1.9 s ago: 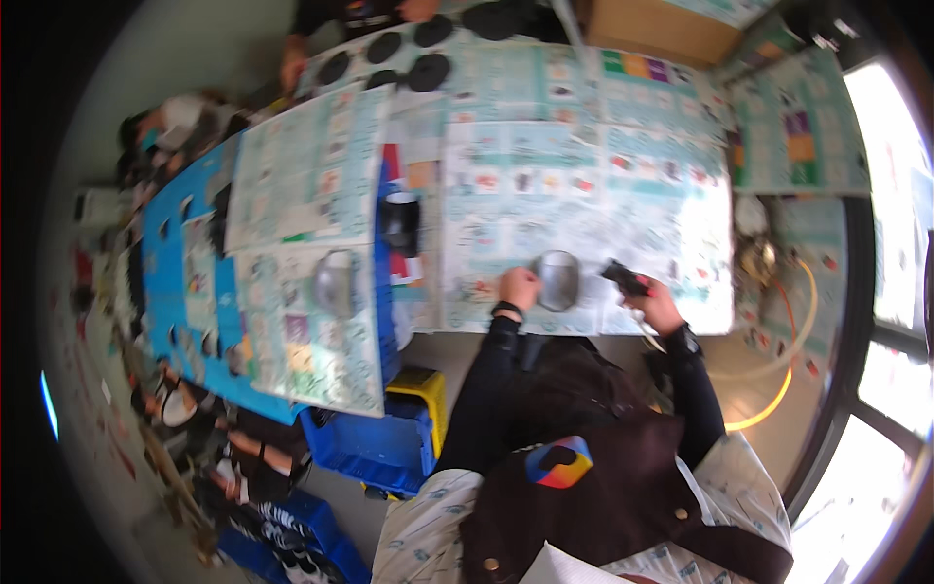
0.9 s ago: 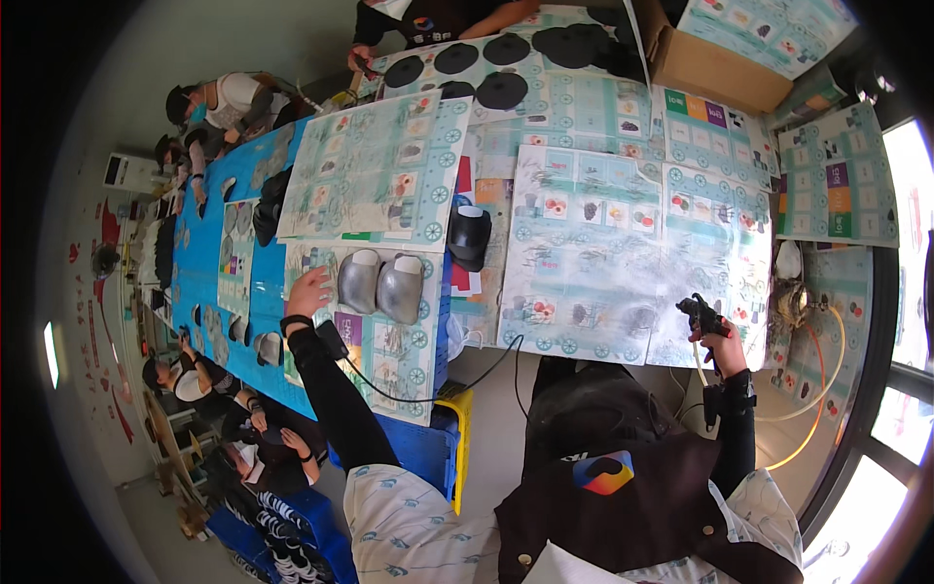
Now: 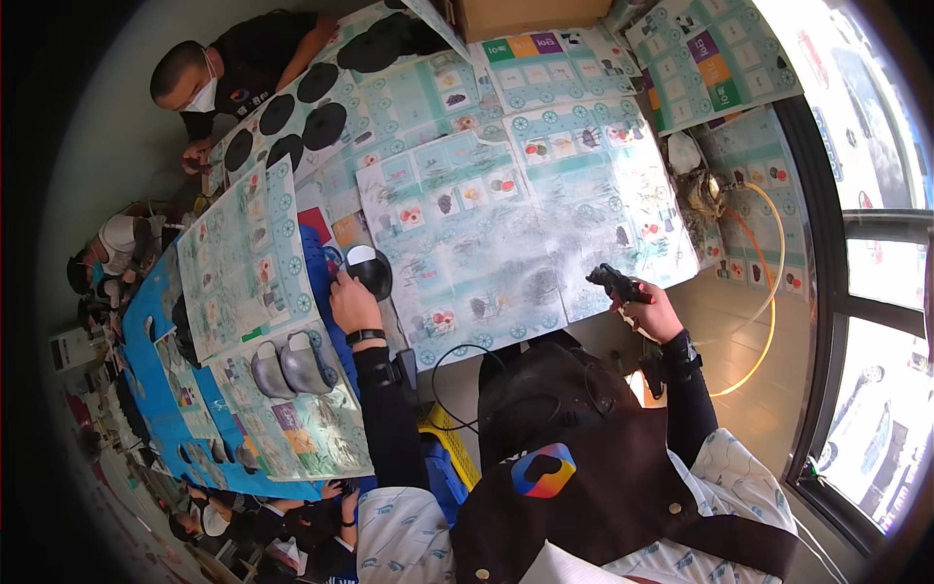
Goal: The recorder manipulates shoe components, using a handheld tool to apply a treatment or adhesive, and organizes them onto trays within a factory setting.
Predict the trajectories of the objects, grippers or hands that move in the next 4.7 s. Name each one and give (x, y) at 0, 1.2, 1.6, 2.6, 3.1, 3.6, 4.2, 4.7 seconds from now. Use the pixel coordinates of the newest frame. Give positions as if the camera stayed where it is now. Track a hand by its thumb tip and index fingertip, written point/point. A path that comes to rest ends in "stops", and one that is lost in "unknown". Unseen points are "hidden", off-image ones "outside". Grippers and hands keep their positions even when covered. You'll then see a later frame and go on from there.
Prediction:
black and red spray gun: (616, 285) (571, 251) (573, 250) (578, 285) (584, 283) (564, 254) (557, 266) (564, 270)
curved dark shoe piece: (369, 273) (543, 267) (545, 267) (546, 268) (552, 265) (541, 268) stops
left hand: (356, 277)/(347, 276) (528, 267)/(520, 262) (528, 268)/(522, 260) (525, 274)/(521, 265) (543, 268)/(529, 263) (517, 273)/(507, 270) (456, 301)/(451, 296) (478, 278)/(473, 273)
right hand: (628, 307)/(617, 295) (579, 254)/(580, 254) (583, 252)/(581, 251) (589, 291)/(588, 293) (595, 283)/(593, 282) (570, 269)/(567, 264) (566, 272)/(563, 269) (574, 273)/(573, 273)

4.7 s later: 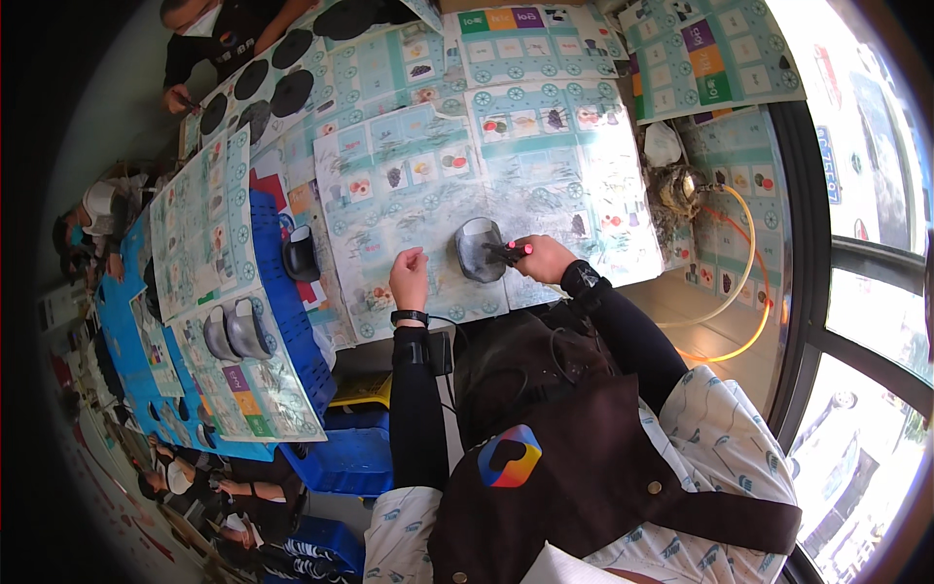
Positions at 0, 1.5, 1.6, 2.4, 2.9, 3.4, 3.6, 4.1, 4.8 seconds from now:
black and red spray gun: (506, 253) (568, 244) (567, 254) (535, 273) (584, 291) (531, 256) (522, 249) (518, 241) (530, 267)
curved dark shoe piece: (480, 250) (197, 362) (203, 345) stops
curved dark shoe piece: (301, 254) (301, 254) (301, 254) (301, 254) (365, 243) (492, 250) stops
left hand: (423, 252)/(419, 246) (180, 372)/(176, 360) (185, 354)/(183, 343) (300, 277)/(281, 265) (356, 245)/(348, 245) (483, 250)/(472, 248) stops
right hand: (516, 258)/(517, 257) (583, 269)/(565, 252) (579, 278)/(562, 260) (549, 300)/(536, 278) (588, 315)/(580, 297) (545, 274)/(543, 264) (530, 257)/(529, 250) (527, 247)/(528, 244) (539, 271)/(538, 267)

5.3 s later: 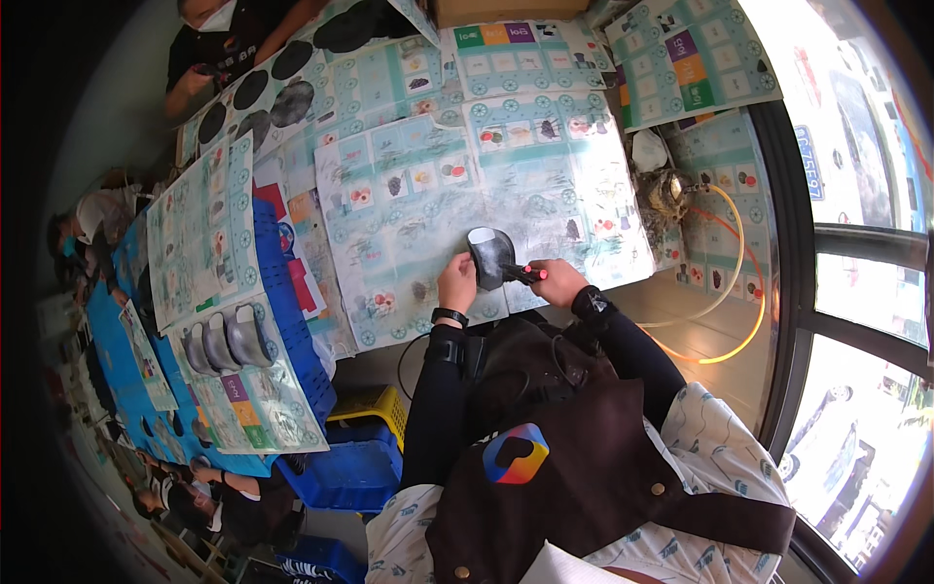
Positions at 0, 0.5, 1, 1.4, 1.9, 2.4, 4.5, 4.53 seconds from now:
black and red spray gun: (524, 273) (528, 265) (528, 279) (512, 259) (502, 244) (498, 242) (614, 234) (624, 232)
curved dark shoe piece: (492, 257) (492, 257) (493, 256) (482, 260) (480, 259) (480, 259) (453, 294) (445, 297)
left hand: (470, 257)/(467, 252) (474, 257)/(470, 252) (486, 253)/(474, 252) (462, 260)/(453, 256) (423, 269)/(420, 263) (418, 273)/(417, 268) (431, 294)/(421, 296) (415, 308)/(405, 309)
right hand: (532, 275)/(531, 271) (537, 270)/(535, 266) (538, 282)/(535, 279) (513, 273)/(513, 266) (501, 256)/(502, 254) (505, 254)/(506, 251) (611, 240)/(613, 222) (615, 243)/(619, 222)

